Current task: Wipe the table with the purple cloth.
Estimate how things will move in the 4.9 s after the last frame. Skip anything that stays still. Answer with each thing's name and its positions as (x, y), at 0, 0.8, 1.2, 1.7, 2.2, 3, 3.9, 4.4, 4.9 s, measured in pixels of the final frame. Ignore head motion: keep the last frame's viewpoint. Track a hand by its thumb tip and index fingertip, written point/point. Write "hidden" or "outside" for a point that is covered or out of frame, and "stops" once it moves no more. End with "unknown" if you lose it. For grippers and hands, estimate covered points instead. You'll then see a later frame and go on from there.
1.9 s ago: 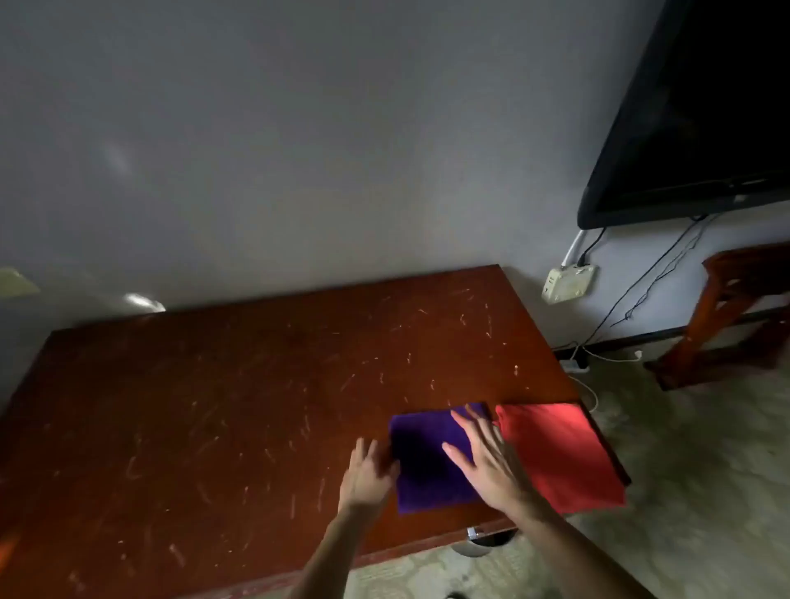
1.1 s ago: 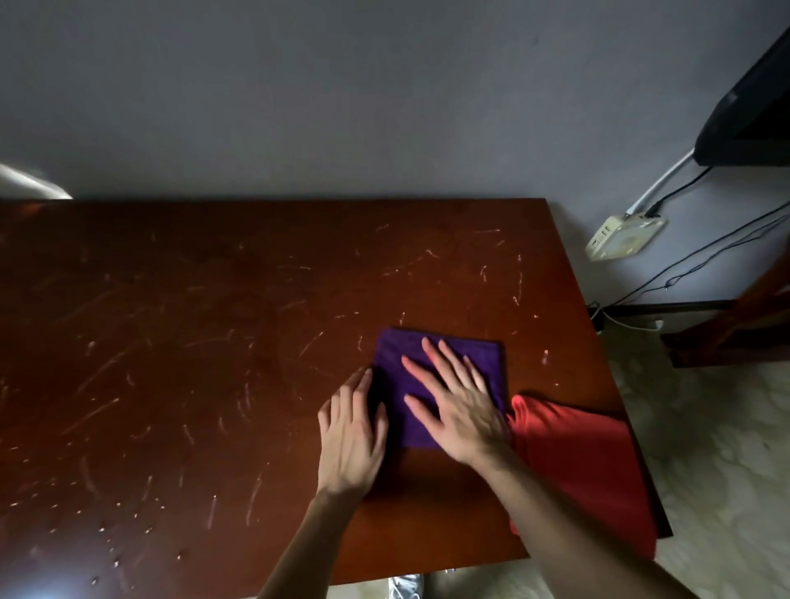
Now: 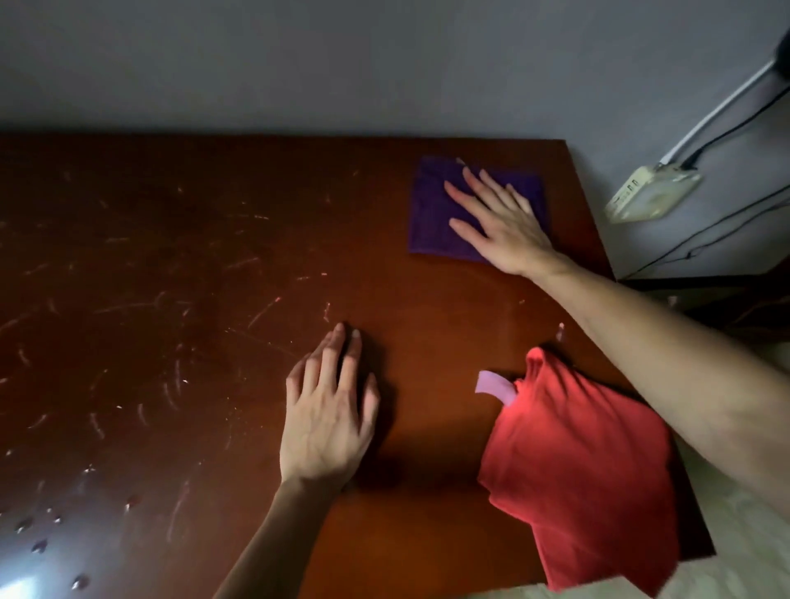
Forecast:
purple cloth: (478, 211) (532, 322) (527, 170) (473, 215) (365, 508) (301, 222) (223, 418) (162, 493) (176, 252)
left hand: (369, 381)/(352, 338) (374, 393)/(353, 346) (375, 387)/(357, 340) (374, 380)/(354, 340) (226, 438)/(235, 405) (165, 463)/(177, 410) (81, 468)/(112, 428) outside outside
right hand: (451, 218)/(447, 182) (516, 343)/(496, 294) (501, 170)/(501, 139) (438, 216)/(457, 177) (316, 534)/(335, 450) (281, 244)/(271, 203) (163, 452)/(190, 379) (135, 533)/(105, 467) (166, 269)/(147, 230)

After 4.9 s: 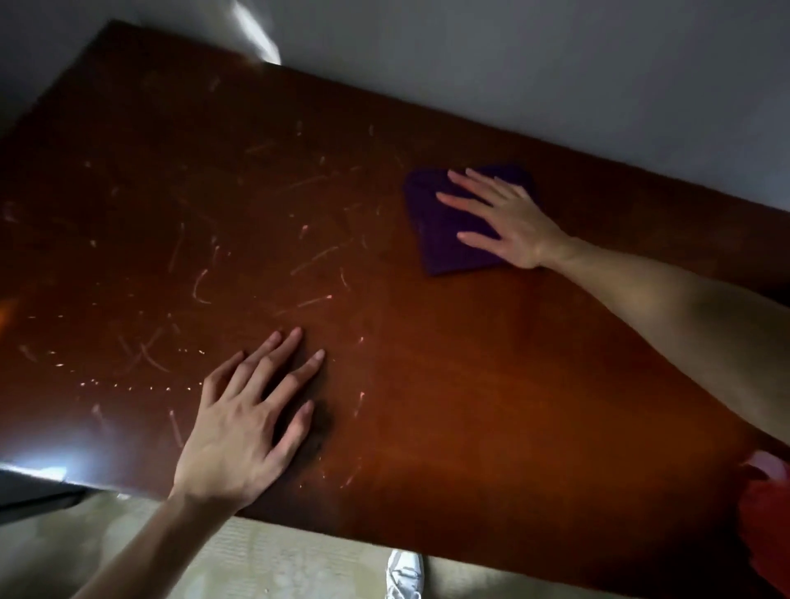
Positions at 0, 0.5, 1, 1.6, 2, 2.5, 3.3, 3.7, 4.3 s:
purple cloth: (473, 219) (481, 148) (399, 342) (347, 401) (373, 202) (391, 116) (243, 450) (233, 385) (293, 127)
left hand: (309, 403)/(318, 352) (313, 393)/(321, 344) (292, 389)/(293, 333) (204, 390)/(226, 338) (209, 384)/(230, 337) (210, 374)/(233, 330) (167, 367)/(180, 333) (60, 356)/(93, 308) (62, 352)/(98, 305)
right hand: (457, 231)/(442, 192) (447, 147)/(464, 119) (352, 362)/(376, 304) (323, 430)/(310, 366) (357, 215)/(346, 173) (358, 118)/(374, 87) (195, 471)/(211, 397) (215, 413)/(190, 353) (266, 143)/(265, 106)

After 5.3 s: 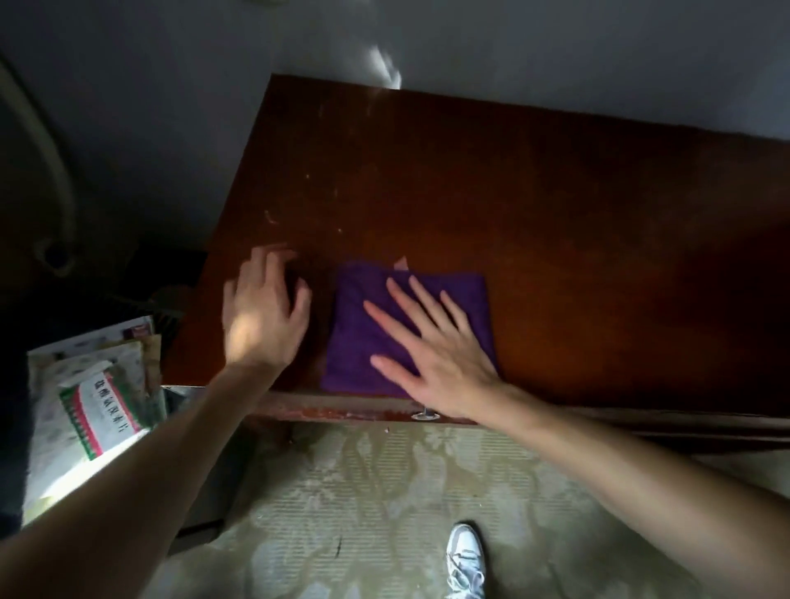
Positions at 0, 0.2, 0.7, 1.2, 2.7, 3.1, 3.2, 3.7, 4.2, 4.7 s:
purple cloth: (411, 332) (409, 344) (392, 197) (366, 98) (293, 162) (304, 96) (305, 98) (292, 300) (283, 350) (273, 320)
left hand: (302, 282)/(291, 264) (257, 285)/(248, 260) (252, 288)/(248, 263) (247, 279)/(252, 256) (209, 252)/(218, 234) (220, 258)/(221, 234) (218, 257)/(221, 233) (164, 255)/(174, 253) (273, 316)/(290, 262) (256, 269)/(260, 246)
right hand: (378, 353)/(372, 300) (379, 370)/(366, 313) (376, 216)/(362, 183) (334, 99)/(343, 77) (265, 177)/(263, 146) (269, 96)/(286, 76) (273, 100)/(288, 79) (252, 319)/(258, 267) (317, 308)/(350, 285) (319, 270)/(336, 264)

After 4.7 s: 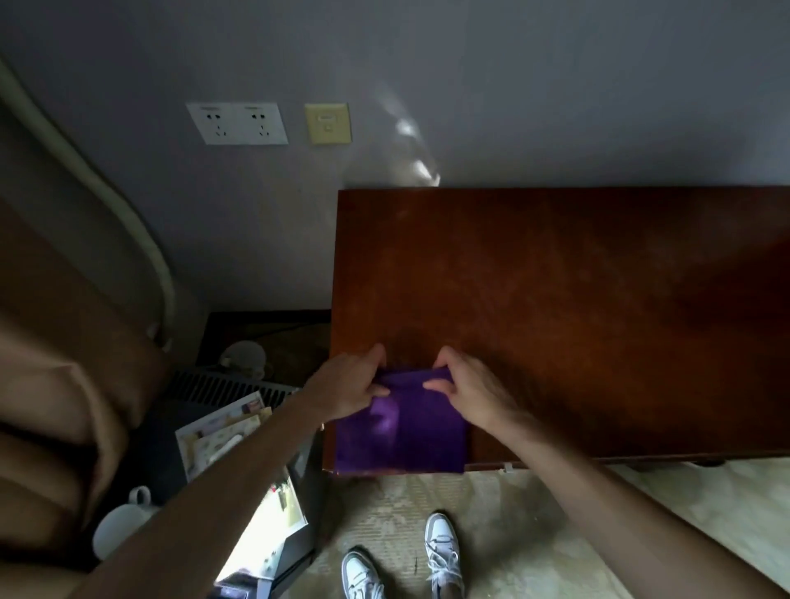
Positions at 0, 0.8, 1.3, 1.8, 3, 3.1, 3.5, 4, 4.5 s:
purple cloth: (401, 421) (390, 401) (385, 401) (380, 242) (472, 395) (471, 363) (448, 244) (455, 227) (521, 399)
left hand: (384, 385)/(383, 367) (356, 439)/(357, 405) (313, 376)/(316, 371) (364, 344)/(360, 329) (393, 370)/(383, 342) (401, 375)/(394, 347) (406, 379)/(399, 346) stops
right hand: (427, 381)/(435, 372) (371, 420)/(381, 378) (357, 418)/(345, 374) (361, 252)/(350, 228) (451, 407)/(437, 365) (454, 370)/(437, 334) (432, 249)/(421, 227) (432, 222)/(444, 199) (494, 401)/(497, 356)

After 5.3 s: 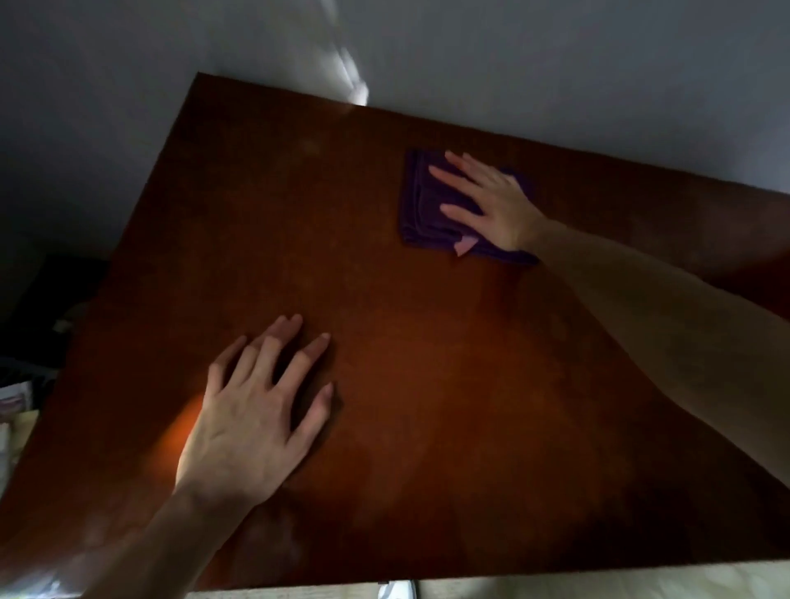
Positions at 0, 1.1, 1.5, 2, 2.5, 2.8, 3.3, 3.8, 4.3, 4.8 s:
purple cloth: (469, 207) (563, 483) (572, 371) (560, 205) (576, 224) (642, 387) (688, 452) (645, 254) (651, 220) (765, 432)
left hand: (326, 390)/(319, 345) (330, 390)/(312, 343) (483, 415)/(460, 363) (503, 412)/(487, 358) (504, 411)/(490, 353) (506, 417)/(494, 356) (569, 409)/(549, 366) (622, 416)/(608, 374) (632, 419)/(619, 373) (630, 421)/(606, 368)
right hand: (443, 205)/(434, 170) (526, 479)/(528, 405) (548, 373)/(523, 324) (544, 202)/(523, 170) (558, 208)/(568, 181) (614, 383)/(619, 328) (661, 452)/(639, 390) (631, 251)/(607, 217) (649, 213)/(654, 187) (760, 427)/(751, 371)

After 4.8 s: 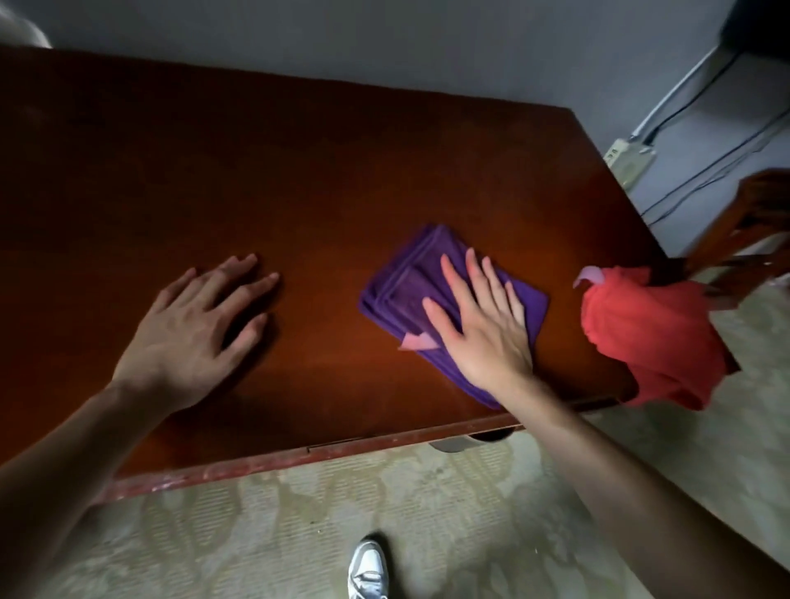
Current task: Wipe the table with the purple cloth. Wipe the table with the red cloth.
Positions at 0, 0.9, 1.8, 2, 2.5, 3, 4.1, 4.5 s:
purple cloth: (454, 314) (499, 202) (550, 197) (593, 237) (577, 193) (504, 133) (486, 342) (477, 351)
left hand: (263, 315)/(272, 272) (455, 255)/(447, 231) (459, 250)/(456, 216) (461, 252)/(457, 218) (462, 255)/(456, 224) (459, 253)/(453, 225) (545, 361)/(508, 348) (593, 292)/(577, 281)
right hand: (434, 306)/(448, 257) (495, 192)/(477, 161) (553, 182)/(545, 152) (599, 228)/(588, 191) (581, 185)/(557, 159) (500, 113)/(506, 94) (569, 339)/(535, 298) (638, 344)/(642, 284)

